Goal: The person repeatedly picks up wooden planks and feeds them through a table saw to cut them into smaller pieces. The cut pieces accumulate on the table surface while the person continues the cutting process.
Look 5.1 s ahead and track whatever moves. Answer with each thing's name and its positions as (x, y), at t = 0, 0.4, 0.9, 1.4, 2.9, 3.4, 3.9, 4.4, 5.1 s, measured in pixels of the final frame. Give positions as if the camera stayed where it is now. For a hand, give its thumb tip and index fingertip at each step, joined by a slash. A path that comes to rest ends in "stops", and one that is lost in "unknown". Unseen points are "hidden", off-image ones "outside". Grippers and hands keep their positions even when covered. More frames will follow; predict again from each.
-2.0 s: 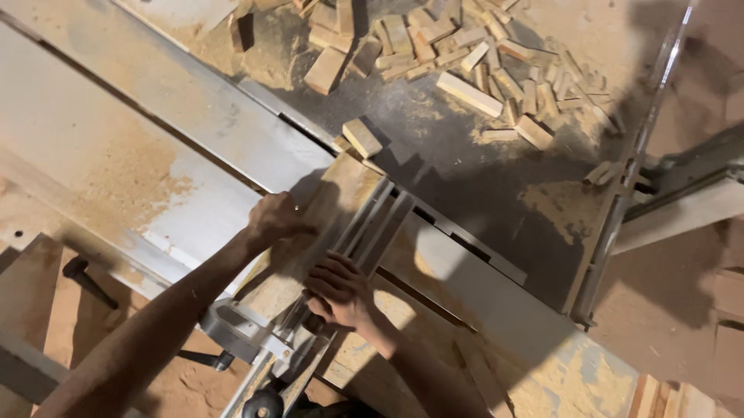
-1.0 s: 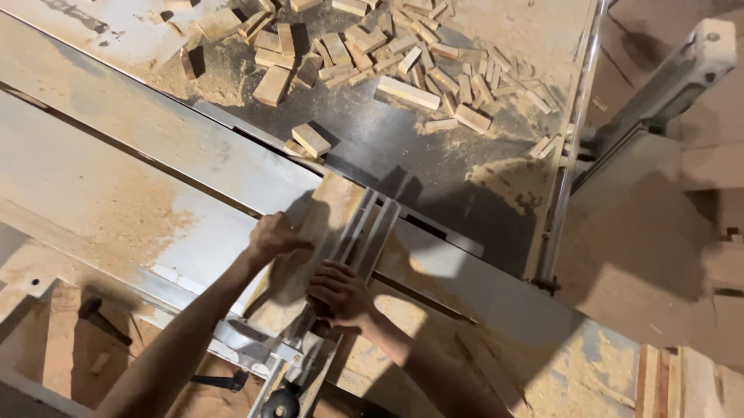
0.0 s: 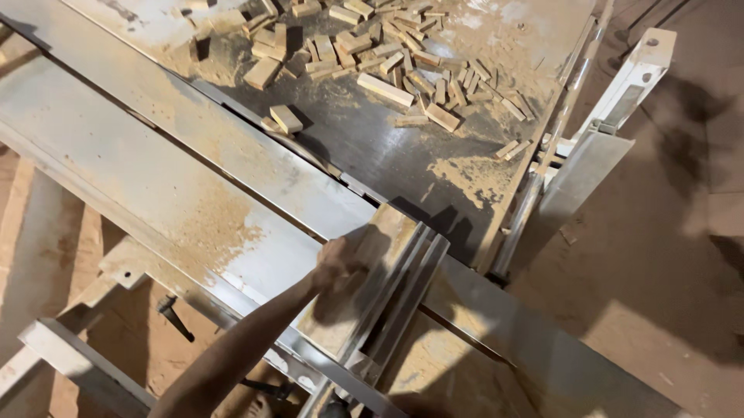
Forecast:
pale wooden planks (stacked pair): (363, 281) (362, 277) (215, 348) outside outside outside outside stops
sliding saw table with crosscut fence: (285, 238) outside stops
metal flip stop: (343, 381) (385, 398) hidden hidden hidden hidden hidden hidden outside
left hand: (370, 270)/(349, 258) (368, 275)/(356, 268) outside/(181, 393) outside outside outside outside outside outside
right hand: (390, 387)/(397, 365) (434, 400)/(438, 381) outside outside outside outside outside outside outside

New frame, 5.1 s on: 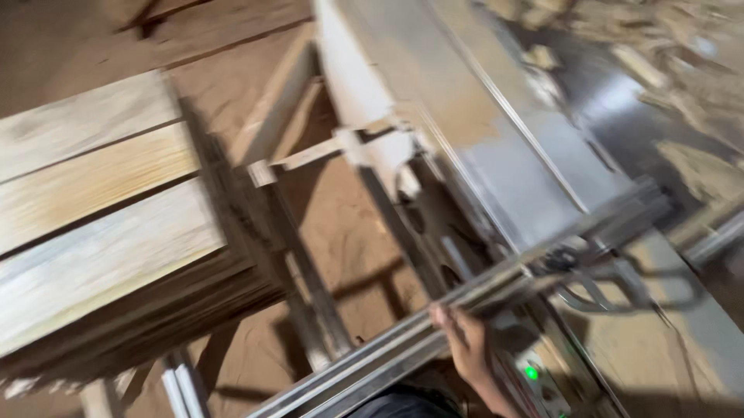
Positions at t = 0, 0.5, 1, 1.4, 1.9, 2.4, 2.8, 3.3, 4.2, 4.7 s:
brown wooden planks (stacked pair): hidden outside outside outside outside outside outside outside (657, 169) (599, 139)
left hand: (174, 290)/(132, 274) outside outside outside outside outside outside outside (683, 176)/(662, 173) (606, 152)/(581, 141)
right hand: (441, 311)/(433, 300) outside outside outside outside outside outside outside (599, 290)/(581, 269) (677, 192)/(664, 189)

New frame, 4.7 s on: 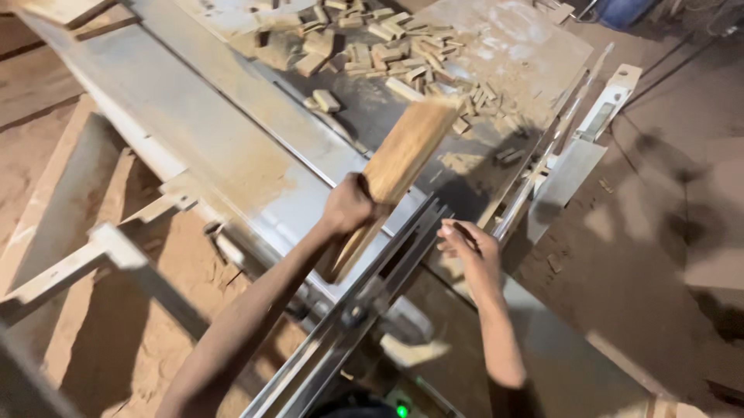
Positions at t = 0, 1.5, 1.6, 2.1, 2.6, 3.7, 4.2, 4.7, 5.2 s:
brown wooden planks (stacked pair): (389, 180) (373, 197) (372, 203) (385, 208) (400, 212) (399, 212) (371, 210) (358, 200) (360, 196)
sliding saw table with crosscut fence: (296, 186) (296, 186) (296, 186) (296, 186) (296, 186) (296, 186) (277, 162) (285, 128) (279, 127)
left hand: (388, 203)/(372, 190) (374, 230)/(342, 181) (377, 233)/(345, 190) (306, 265)/(308, 237) (334, 270)/(331, 248) (325, 256)/(333, 248) (348, 210)/(352, 192) (349, 205)/(342, 186) (358, 202)/(344, 188)
right hand: (452, 227)/(448, 220) (425, 147)/(426, 134) (426, 160)/(428, 147) (437, 167)/(438, 150) (447, 173)/(446, 162) (444, 175)/(443, 166) (353, 225)/(359, 218) (347, 212)/(353, 204) (350, 210)/(354, 203)

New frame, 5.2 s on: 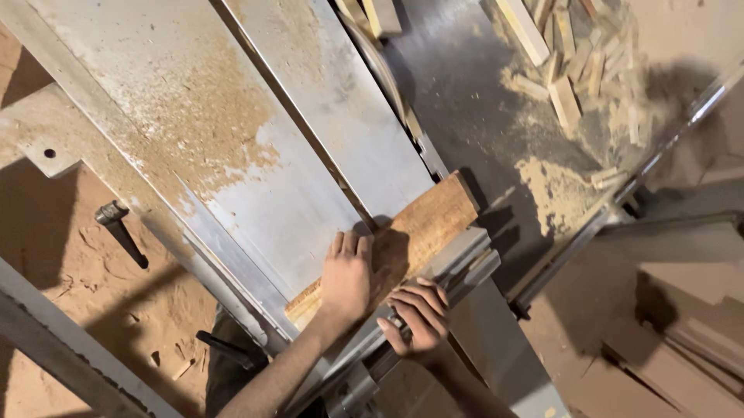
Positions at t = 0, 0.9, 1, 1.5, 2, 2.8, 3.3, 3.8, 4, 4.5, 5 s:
brown wooden planks (stacked pair): (389, 250) (391, 258) (398, 261) (475, 305) (503, 347) (448, 358) outside outside outside outside outside
sliding saw table with crosscut fence: (314, 186) (306, 186) (306, 185) (316, 196) (318, 192) (300, 182) (297, 191) stops
thin wood offcut: hidden hidden hidden (519, 231) (519, 231) (519, 231) (519, 231) (562, 207) hidden hidden hidden
left hand: (389, 272)/(371, 239) (390, 267)/(369, 237) (386, 266)/(369, 237) (383, 255)/(370, 230) (385, 252)/(375, 226) (383, 247)/(364, 224) (334, 298)/(309, 298) outside outside outside/(233, 388) (310, 319)/(307, 289)
right hand: (384, 312)/(393, 299) (385, 315)/(397, 307) (385, 316)/(397, 308) (411, 314)/(422, 310) (425, 321)/(435, 315) (416, 340)/(426, 341) (484, 238)/(495, 222) (548, 193)/(543, 192) (441, 355)/(431, 350) (455, 385)/(456, 365) (470, 314)/(477, 280)

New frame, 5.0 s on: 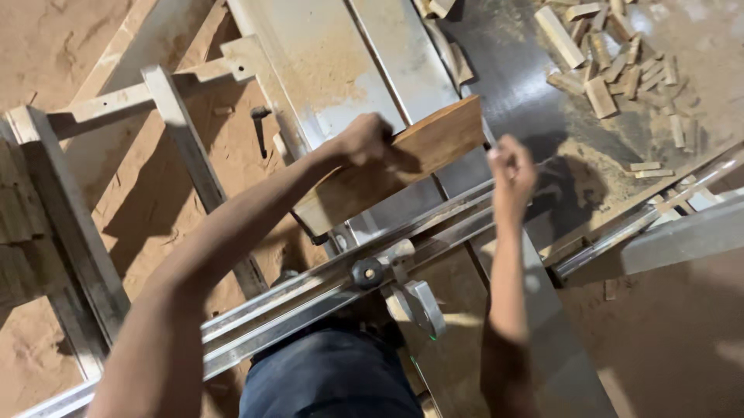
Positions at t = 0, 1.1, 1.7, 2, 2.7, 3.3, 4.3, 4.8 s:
brown wooden planks (stacked pair): (395, 165) (429, 187) (412, 180) (412, 180) (451, 166) (458, 175) (452, 182) (447, 180)
metal flip stop: (423, 308) (403, 261) (389, 242) (383, 227) stops
left hand: (391, 160)/(391, 145) (454, 204)/(459, 182) (389, 190)/(381, 193) (339, 194)/(350, 194) (334, 221)/(340, 214) (332, 221)/(343, 210) (333, 220)/(341, 209) (333, 215)/(347, 202)
right hand: (491, 151)/(499, 138) (425, 313)/(421, 279) (416, 276)/(407, 254) (445, 235)/(440, 218) (519, 158)/(527, 177) (522, 177)/(523, 184) unknown

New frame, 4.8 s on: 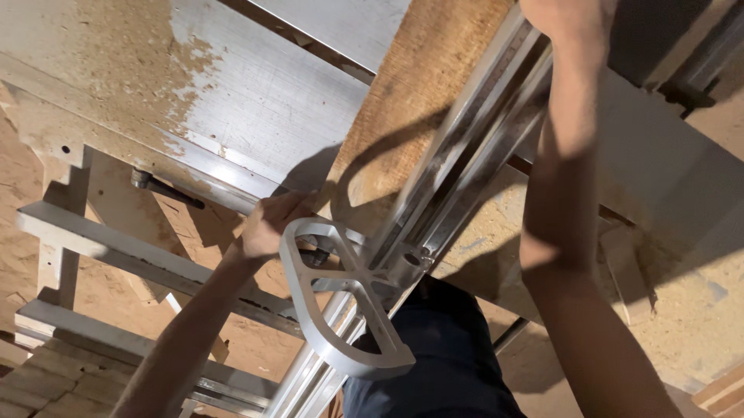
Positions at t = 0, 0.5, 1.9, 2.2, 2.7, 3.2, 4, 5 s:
brown wooden planks (stacked pair): (413, 104) (422, 98) (392, 96) (395, 84) (398, 68) (403, 68) (404, 96) (400, 121)
sliding saw table with crosscut fence: (296, 81) (296, 81) (271, 55) (258, 33) (269, 42) (268, 38) (273, 71) (265, 78)
left hand: (310, 218)/(314, 194) (307, 161)/(318, 152) (393, 110)/(369, 96) (397, 97)/(379, 86) (403, 100)/(385, 91) (399, 91)/(377, 83) (393, 92)/(376, 89) (386, 111)/(356, 102)

